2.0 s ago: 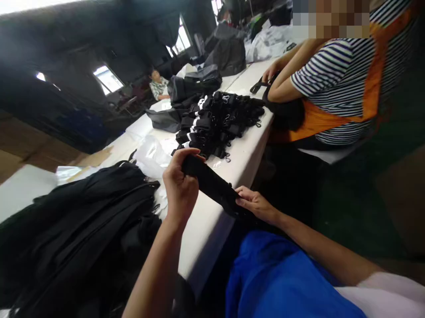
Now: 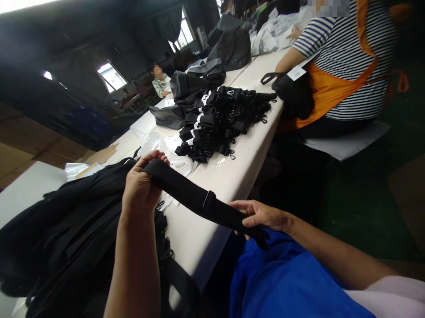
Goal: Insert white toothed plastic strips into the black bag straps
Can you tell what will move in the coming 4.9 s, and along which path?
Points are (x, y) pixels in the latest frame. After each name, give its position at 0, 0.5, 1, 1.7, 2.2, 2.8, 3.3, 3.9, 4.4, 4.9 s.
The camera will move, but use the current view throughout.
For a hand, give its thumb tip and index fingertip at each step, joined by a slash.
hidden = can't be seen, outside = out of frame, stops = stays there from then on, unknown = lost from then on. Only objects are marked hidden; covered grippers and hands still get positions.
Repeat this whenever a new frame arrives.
black bag strap: (199, 200) (201, 193) (211, 192) (237, 205) (232, 192) (238, 188) (169, 182) (140, 195) (138, 195) (152, 191)
white toothed plastic strip: hidden hidden hidden hidden hidden hidden hidden hidden (158, 185) (139, 203)
left hand: (166, 161)/(158, 153) (178, 174)/(184, 160) (183, 176)/(194, 163) (240, 239)/(240, 201) (228, 196)/(229, 189) (237, 197)/(245, 193) (170, 185)/(174, 183) (141, 195)/(148, 193) (140, 195)/(148, 192) (149, 193)/(160, 190)
right hand: (245, 225)/(226, 208) (228, 204)/(225, 214) (235, 205)/(228, 206) (246, 210)/(235, 218) (227, 177)/(222, 177) (232, 176)/(229, 172) (206, 167)/(208, 170) (167, 186)/(169, 180) (152, 176)/(160, 176) (144, 191)/(151, 189)

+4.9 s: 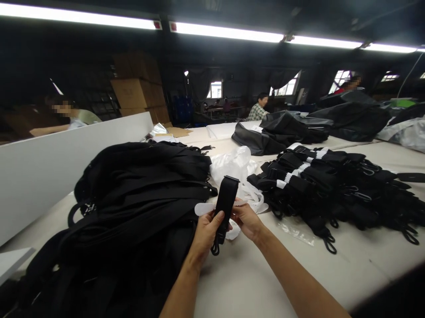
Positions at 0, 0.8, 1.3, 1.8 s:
black bag strap: (224, 208) (217, 205) (242, 229) (264, 274)
white toothed plastic strip: (207, 209) (210, 203) (237, 234) (267, 253)
left hand: (225, 209)/(228, 211) (218, 206)/(217, 205) (247, 233)/(243, 233) (271, 257)/(271, 254)
right hand: (224, 204)/(225, 204) (226, 208)/(224, 205) (248, 234)/(246, 239) (267, 245)/(267, 252)

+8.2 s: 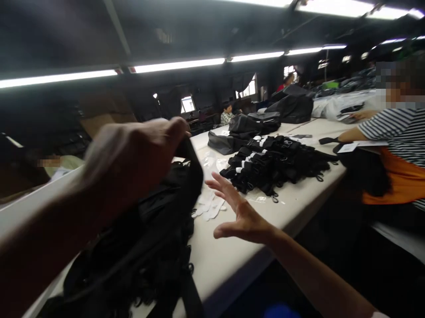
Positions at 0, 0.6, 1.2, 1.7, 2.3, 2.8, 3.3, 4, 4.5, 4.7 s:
black bag strap: (191, 172) (239, 189) (265, 210) (259, 187) (244, 182) (239, 199) (237, 204) (285, 231) (276, 239) (277, 254)
left hand: (181, 146)/(178, 142) (212, 188)/(211, 184) (234, 194)/(241, 187) (253, 166)/(255, 161) (226, 150)/(230, 142) (217, 176)/(218, 165) (210, 168)/(212, 161) (267, 269)/(268, 246) (277, 258)/(264, 249) (285, 271)/(283, 280)
right hand: (210, 241)/(212, 175) (294, 203)/(290, 202) (322, 236)/(312, 245) (280, 216)/(272, 216) (288, 224)/(275, 235) (278, 226)/(270, 223) (277, 249)/(270, 249) (282, 219)/(276, 221) (274, 230)/(270, 218) (282, 238)/(268, 229)

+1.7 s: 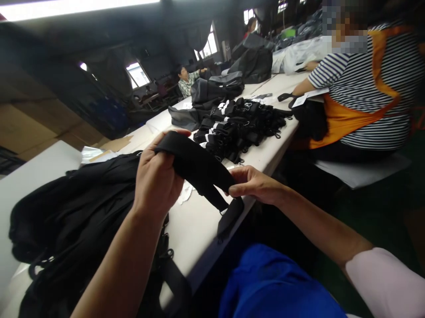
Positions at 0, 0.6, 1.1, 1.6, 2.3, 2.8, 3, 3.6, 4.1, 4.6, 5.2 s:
black bag strap: (203, 166) (187, 164) (195, 180) (192, 186) (244, 197) (238, 206) (237, 221) (241, 211) (239, 206) (234, 204) (242, 204)
left hand: (187, 143)/(190, 134) (154, 127)/(156, 115) (167, 161)/(165, 147) (154, 153)/(150, 145) (230, 236)/(230, 216) (240, 222)/(230, 216) (247, 230)/(247, 236) (238, 222)/(236, 218) (238, 220)/(236, 218) (234, 216)/(234, 217) (255, 235)/(239, 210)
right hand: (228, 191)/(224, 191) (240, 194)/(231, 208) (235, 196)/(232, 193) (235, 218)/(232, 218) (240, 187)/(238, 189) (232, 201)/(229, 190) (236, 209)/(223, 204) (237, 191)/(232, 186) (244, 183)/(235, 184) (246, 196)/(227, 189) (240, 187)/(233, 190)

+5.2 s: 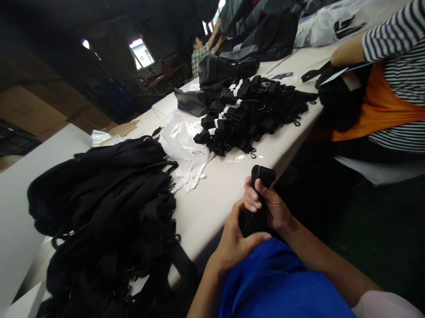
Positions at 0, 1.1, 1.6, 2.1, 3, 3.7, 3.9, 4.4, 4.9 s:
black bag strap: (258, 199) (156, 172) (160, 173) (160, 175) (183, 174) (178, 177) (178, 176) (184, 182) (184, 188)
white toothed plastic strip: hidden hidden hidden hidden (171, 171) (175, 176) (176, 175) (183, 172) (180, 176)
left hand: (270, 233)/(253, 204) (158, 175)/(160, 174) (164, 176)/(163, 169) (158, 175)/(157, 170) (180, 175)/(182, 171) (178, 175)/(180, 174) (181, 177)/(181, 177) (181, 176)/(187, 175) (177, 176)/(181, 176)
right hand: (257, 180)/(248, 183) (191, 173)/(188, 172) unknown

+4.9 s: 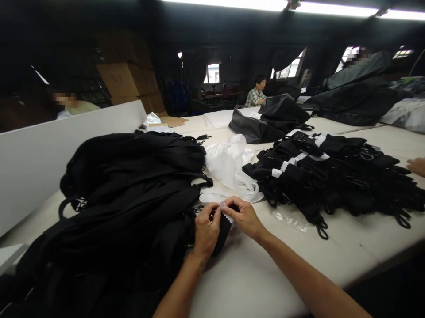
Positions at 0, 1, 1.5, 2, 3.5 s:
black bag strap: (222, 230) (226, 237) (227, 229) (225, 226) (234, 226)
white toothed plastic strip: (223, 209) (226, 216) (225, 219) (222, 215) (226, 211)
left hand: (220, 208)/(223, 208) (221, 211)/(224, 211) (225, 216)/(223, 217) (216, 213)/(219, 215) (223, 213)/(217, 208)
right hand: (222, 208)/(224, 210) (225, 213)/(228, 210) (227, 218)/(230, 215) (222, 214)/(228, 219) (232, 214)/(224, 216)

